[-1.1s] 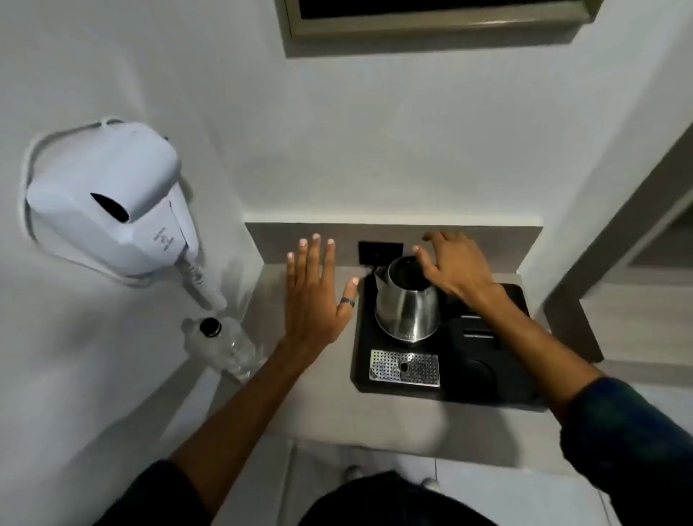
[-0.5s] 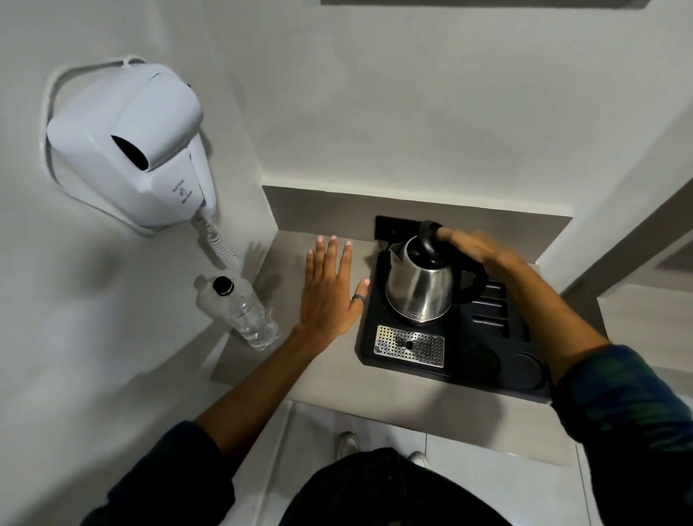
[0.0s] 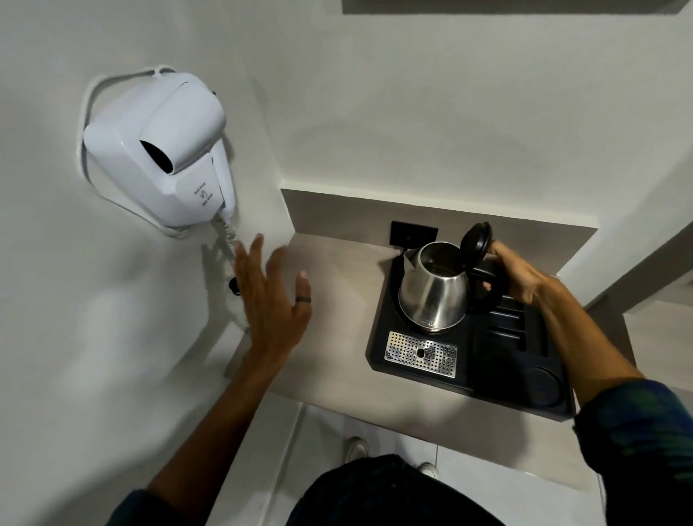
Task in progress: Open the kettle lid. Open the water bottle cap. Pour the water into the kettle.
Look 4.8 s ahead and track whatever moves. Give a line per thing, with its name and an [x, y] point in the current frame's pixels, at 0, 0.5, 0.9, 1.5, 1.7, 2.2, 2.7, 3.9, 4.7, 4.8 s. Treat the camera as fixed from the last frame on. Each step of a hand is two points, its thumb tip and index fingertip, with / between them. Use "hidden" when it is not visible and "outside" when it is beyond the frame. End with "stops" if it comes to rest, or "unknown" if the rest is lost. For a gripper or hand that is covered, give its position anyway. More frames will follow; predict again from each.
steel electric kettle with black lid: [436, 287] [409, 278] [333, 275] [321, 292] stops
clear plastic water bottle: [238, 305] [238, 305] [238, 305] [238, 305] [238, 305] [244, 307] [245, 321] [248, 294] [239, 297] [232, 302]
black bottle cap: [235, 285] [240, 286] [217, 281] [257, 323] [268, 335] [294, 362] stops
left hand: [297, 272]/[279, 248] [244, 287]/[239, 268] [217, 286]/[209, 270] [307, 367]/[270, 353] [306, 351]/[275, 358] [284, 307]/[255, 297] [287, 322]/[267, 292] [280, 313]/[267, 282] [284, 311]/[252, 290] [282, 313]/[249, 297]
right hand: [477, 239]/[470, 273] [442, 226]/[433, 240] [364, 233]/[360, 253] [343, 256]/[358, 242] [354, 261]/[332, 241] [325, 274]/[335, 240] [329, 274]/[336, 241] [327, 276]/[337, 240] [308, 282]/[311, 240] [305, 286]/[307, 247]

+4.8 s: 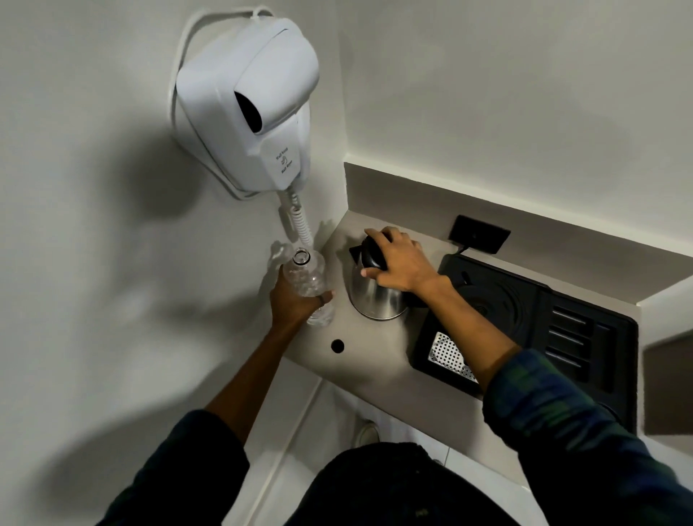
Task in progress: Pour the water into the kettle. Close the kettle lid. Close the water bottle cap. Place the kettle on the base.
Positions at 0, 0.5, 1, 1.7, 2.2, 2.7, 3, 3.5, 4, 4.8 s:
steel electric kettle with black lid: [379, 283] [378, 282] [378, 281] [378, 281] [378, 281] [378, 281] [385, 281] [454, 271] [498, 304] [505, 289]
black bottle cap: [338, 346] [338, 346] [322, 313] [293, 255] stops
left hand: [334, 295]/[301, 272] [341, 346]/[326, 339] [348, 343]/[345, 330] [306, 255]/[298, 252] [308, 254]/[297, 259] [312, 260]/[284, 249] [370, 276]/[340, 228] [409, 265]/[383, 218] [449, 277]/[435, 230] [456, 268]/[445, 221]
right hand: [363, 272]/[369, 230] [366, 274]/[376, 241] [389, 297]/[398, 261] [387, 296]/[398, 262] [391, 298]/[399, 261] [395, 294]/[403, 260] [405, 272]/[413, 270] [494, 271]/[500, 267] [543, 310]/[551, 305] [555, 285]/[559, 275]

